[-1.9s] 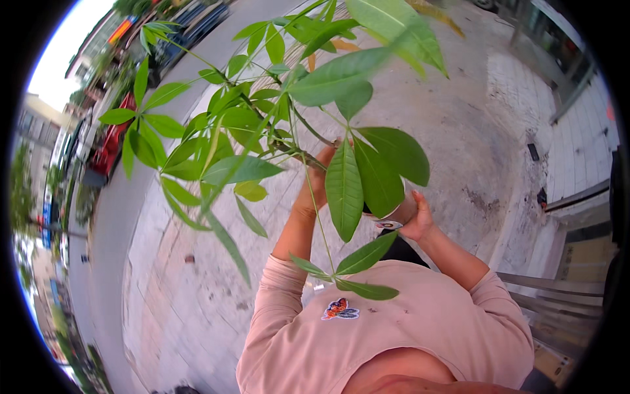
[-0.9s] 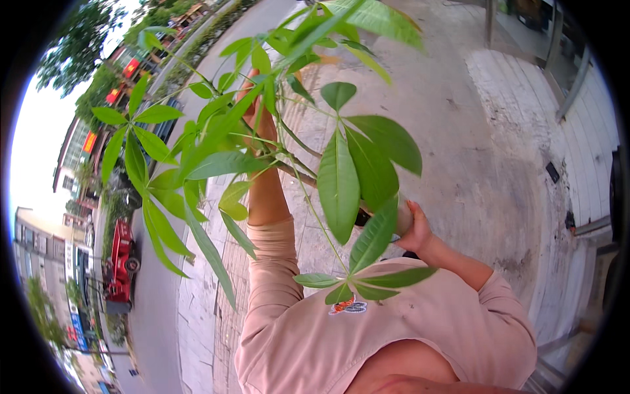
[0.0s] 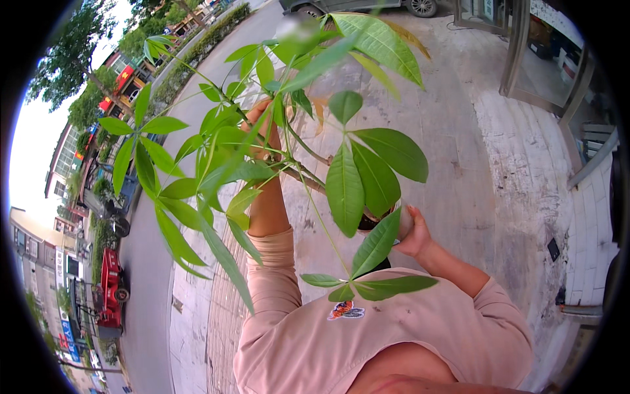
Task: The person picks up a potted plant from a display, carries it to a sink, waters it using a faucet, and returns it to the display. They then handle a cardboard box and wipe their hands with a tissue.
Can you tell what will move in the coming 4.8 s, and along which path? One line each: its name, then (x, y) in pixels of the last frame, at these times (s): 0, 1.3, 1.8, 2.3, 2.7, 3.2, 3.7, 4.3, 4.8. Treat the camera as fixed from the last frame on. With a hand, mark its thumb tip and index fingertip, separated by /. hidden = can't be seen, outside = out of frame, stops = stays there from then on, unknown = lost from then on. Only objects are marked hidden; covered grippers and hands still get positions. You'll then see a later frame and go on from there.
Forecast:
money tree plant in orange pot: (290, 163) (350, 52) (357, 37) (387, 12) (409, 1) outside outside outside outside
clear plastic cup with blue label: (396, 223) (405, 69) (400, 50) (402, 30) (421, 15) (441, 4) outside (499, 3) (523, 5)
withered yellow leaf: (409, 37) outside outside outside hidden hidden hidden hidden hidden
left hand: (269, 107)/(271, 100) outside outside outside outside outside outside outside outside
right hand: (410, 205)/(384, 204) (411, 61)/(398, 66) (406, 43)/(395, 47) (412, 26)/(405, 26) (430, 12)/(423, 12) (448, 3)/(442, 3) outside (505, 5)/(500, 3) (524, 4)/(521, 3)

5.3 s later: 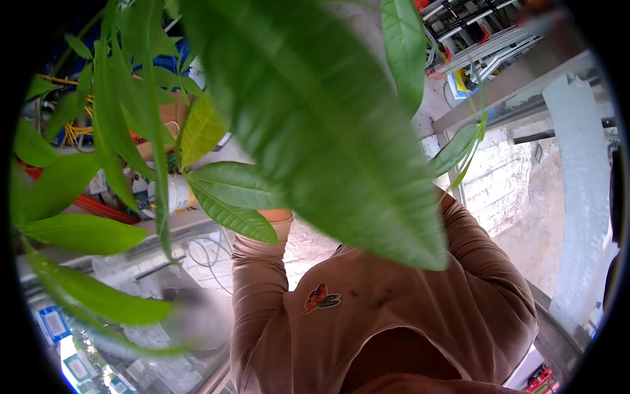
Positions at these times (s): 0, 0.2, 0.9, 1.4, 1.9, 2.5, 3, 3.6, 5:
money tree plant in orange pot: (251, 98) (218, 13) outside outside outside hidden hidden hidden hidden
clear plastic cup with blue label: (362, 112) (332, 35) outside outside outside outside outside hidden hidden
left hand: (286, 76)/(281, 52) outside outside outside outside unknown
right hand: (364, 112)/(331, 117) (356, 39)/(319, 49) outside outside outside outside outside unknown

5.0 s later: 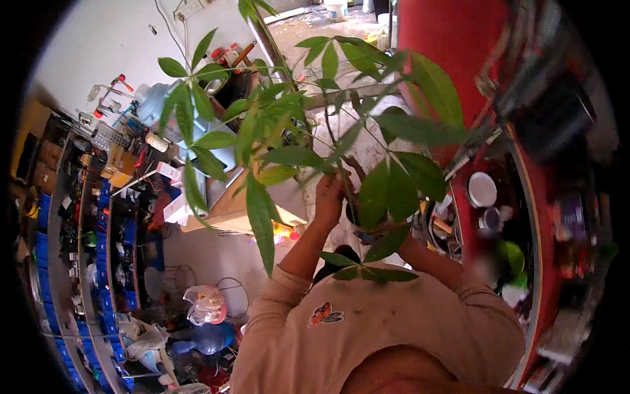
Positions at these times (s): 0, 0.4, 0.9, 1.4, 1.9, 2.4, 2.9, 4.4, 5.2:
money tree plant in orange pot: (335, 143) (320, 41) outside outside outside outside outside (191, 13) (193, 10)
clear plastic cup with blue label: (372, 230) (348, 92) (356, 26) outside outside outside outside (211, 24) hidden
left hand: (338, 173)/(346, 176) (318, 38)/(321, 47) outside outside outside outside outside (184, 11)/(186, 13) (186, 8)/(187, 10)
right hand: (395, 203)/(369, 204) (364, 82)/(347, 87) (368, 20)/(352, 27) outside outside outside outside (207, 23)/(205, 27) unknown

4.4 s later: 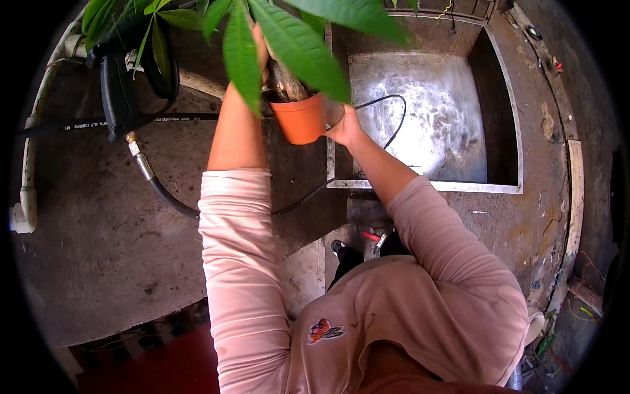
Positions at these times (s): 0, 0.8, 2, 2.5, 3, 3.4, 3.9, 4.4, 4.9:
money tree plant in orange pot: (276, 44) (274, 47) (271, 60) (268, 59) (272, 61) (279, 65) (262, 66) (354, 37) (291, 51)
clear plastic cup with blue label: (332, 111) hidden (328, 107) (334, 108) (337, 112) (343, 118) (352, 131) (408, 132) (406, 168)
left hand: (258, 14)/(270, 22) (261, 11)/(270, 20) (253, 37)/(269, 42) (249, 38)/(259, 37) (254, 46)/(267, 49) (255, 52)/(258, 50) (246, 35)/(261, 42) (347, 5)/(369, 15) (325, 39)/(359, 42)

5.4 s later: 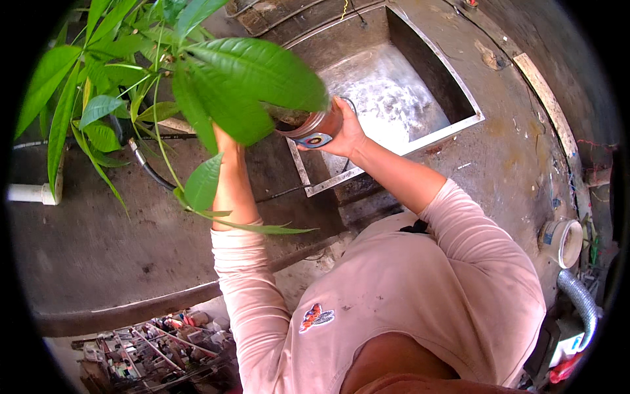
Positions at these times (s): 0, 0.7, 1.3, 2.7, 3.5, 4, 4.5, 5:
money tree plant in orange pot: (202, 84) (287, 99) (302, 324) outside (191, 378) (167, 351) (145, 328) (128, 316)
clear plastic cup with blue label: (315, 124) (331, 174) (361, 348) outside (223, 383) (189, 358) (158, 332) (140, 320)
left hand: (224, 86)/(235, 79) (295, 220)/(297, 220) (339, 377)/(341, 374) outside outside (199, 372)/(198, 370) (187, 356)/(187, 354) (163, 343)/(162, 341)
right hand: (338, 94)/(309, 99) (348, 143)/(322, 152) (362, 335)/(334, 345) outside (216, 378)/(215, 382) (183, 354)/(184, 356) (157, 326)/(155, 332) (137, 317)/(137, 316)

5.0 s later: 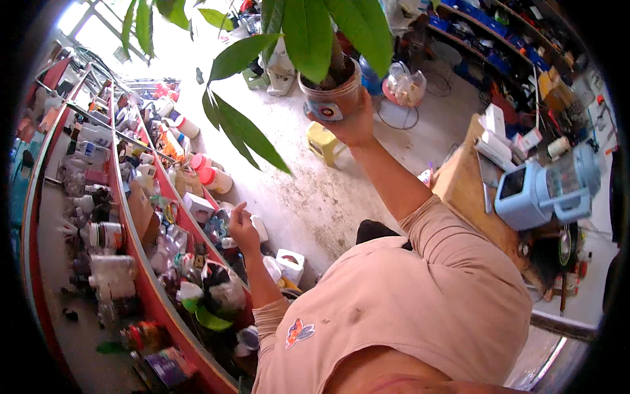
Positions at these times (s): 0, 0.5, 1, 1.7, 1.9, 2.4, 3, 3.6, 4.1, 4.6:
money tree plant in orange pot: (315, 30) outside (195, 8) (186, 9) (179, 9) (170, 16) (167, 17) (165, 14) (171, 10) (171, 8)
clear plastic cup with blue label: (333, 98) (239, 42) (201, 37) (192, 25) (185, 24) (172, 27) (169, 25) (166, 23) (172, 17) (171, 14)
left hand: (244, 213)/(246, 204) (200, 177)/(202, 180) (192, 166)/(195, 170) (175, 87)/(175, 90) (174, 96)/(175, 99) (157, 65)/(158, 66) (156, 74)/(157, 74) (155, 47)/(155, 47) (160, 50)/(160, 50) (159, 41)/(159, 42)
right hand: (366, 87)/(339, 76) (256, 25)/(243, 27) (212, 27)/(202, 31) (200, 18)/(193, 20) (191, 18)/(186, 20) (177, 23)/(173, 25) (172, 20)/(169, 23) (168, 20)/(166, 22) (175, 14)/(173, 15) (173, 11)/(171, 13)

